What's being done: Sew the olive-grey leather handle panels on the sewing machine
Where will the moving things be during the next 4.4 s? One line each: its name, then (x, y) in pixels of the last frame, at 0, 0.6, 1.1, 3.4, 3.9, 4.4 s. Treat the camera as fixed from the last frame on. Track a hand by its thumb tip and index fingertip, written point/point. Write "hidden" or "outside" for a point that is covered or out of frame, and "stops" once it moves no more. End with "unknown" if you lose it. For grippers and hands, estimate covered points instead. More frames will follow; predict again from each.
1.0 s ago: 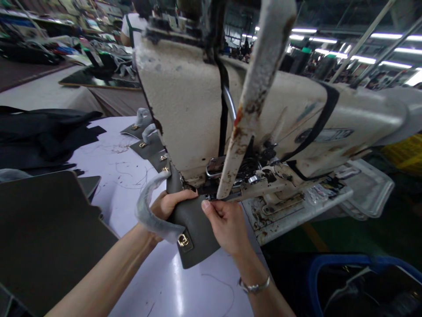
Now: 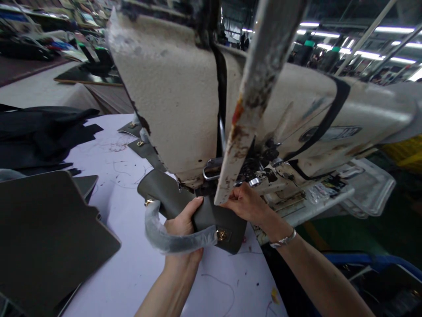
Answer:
olive-grey leather panel with wrapped handle: (191, 212) (188, 209) (190, 210) (170, 186) (166, 183) (157, 186)
right hand: (217, 199)/(231, 214) (217, 204)/(218, 214) (208, 205)/(211, 215) (199, 199)/(187, 220) (195, 199)/(190, 225) (197, 201)/(195, 225)

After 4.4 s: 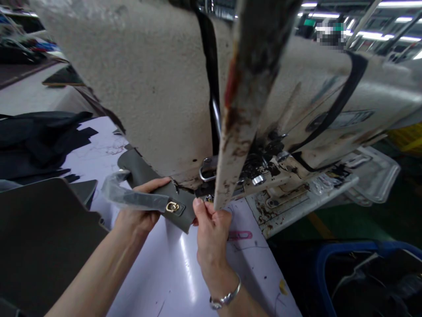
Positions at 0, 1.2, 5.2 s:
olive-grey leather panel with wrapped handle: (156, 188) (149, 244) (212, 262)
left hand: (165, 182)/(163, 177) (193, 220)/(190, 192) (201, 201)/(199, 195)
right hand: (198, 199)/(198, 224) (209, 204)/(206, 220) (206, 203)/(202, 217)

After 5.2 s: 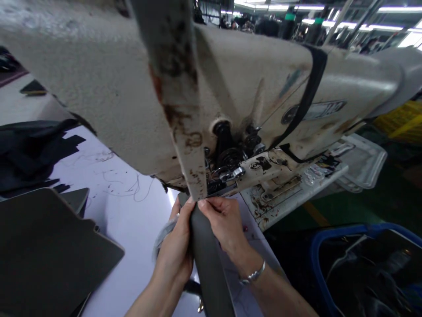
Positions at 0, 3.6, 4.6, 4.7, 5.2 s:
olive-grey leather panel with wrapped handle: (206, 255) (162, 185) stops
olive-grey leather panel with wrapped handle: hidden (117, 285) (160, 211) (158, 207) (155, 186)
pink thread snips: hidden (224, 256) (222, 225) (217, 224) (212, 207)
right hand: (200, 201)/(197, 216) (144, 291)/(139, 292) (209, 226)/(214, 234) (200, 224)/(208, 237) (198, 203)/(195, 221)

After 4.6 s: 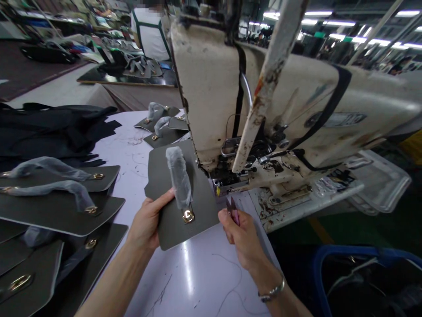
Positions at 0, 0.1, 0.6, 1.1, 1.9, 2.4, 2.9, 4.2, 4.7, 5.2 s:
olive-grey leather panel with wrapped handle: (179, 192) (180, 188) (179, 170) (182, 165) (180, 165) (175, 165) (167, 162) (135, 215) (141, 223) (188, 208)
pink thread snips: (233, 212) (230, 210) (227, 194) (227, 193) (226, 194) (222, 195) hidden (232, 197) (234, 199) (237, 197)
left hand: (180, 193)/(176, 188) (182, 189)/(178, 185) (185, 167)/(182, 162) (188, 158)/(184, 157) (187, 159)/(183, 156) (185, 158)/(180, 157) (179, 158)/(175, 153) unknown
right hand: (220, 212)/(222, 222) (213, 209)/(217, 223) (214, 191)/(208, 206) (213, 185)/(207, 200) (214, 186)/(206, 201) (209, 186)/(203, 202) unknown

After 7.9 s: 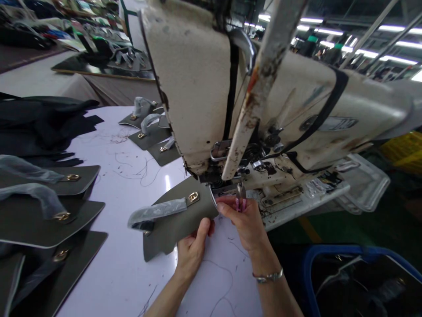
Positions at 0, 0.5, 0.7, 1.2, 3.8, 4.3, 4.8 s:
olive-grey leather panel with wrapped handle: (178, 217) (179, 217) (176, 218) (178, 219) (150, 201) (143, 206) (166, 235)
pink thread snips: (240, 200) (236, 197) (239, 201) (234, 213) (224, 200) (214, 201) (219, 200)
left hand: (206, 220)/(209, 232) (204, 220)/(205, 230) (204, 221)/(204, 233) (209, 235)/(214, 255) unknown
right hand: (217, 205)/(215, 202) (211, 205)/(214, 204) (217, 205)/(216, 211) (215, 212)/(213, 222) (204, 189)/(202, 206) (203, 186)/(192, 199) (200, 190)/(197, 201)

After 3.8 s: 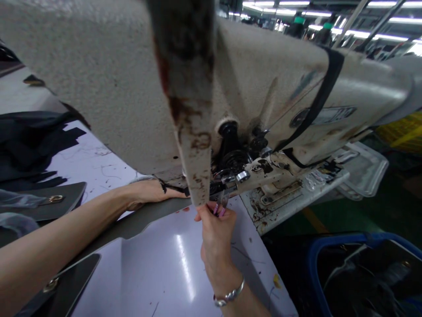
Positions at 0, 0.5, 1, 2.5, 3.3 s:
olive-grey leather panel with wrapped handle: (135, 220) (128, 228) (157, 255) (200, 260) (203, 260)
pink thread snips: (220, 207) (209, 209) (214, 207) (228, 214) (235, 216)
right hand: (197, 198)/(196, 216) (195, 195)/(184, 210) (193, 200)/(190, 211) (202, 221)/(202, 229) (213, 226)/(214, 235)

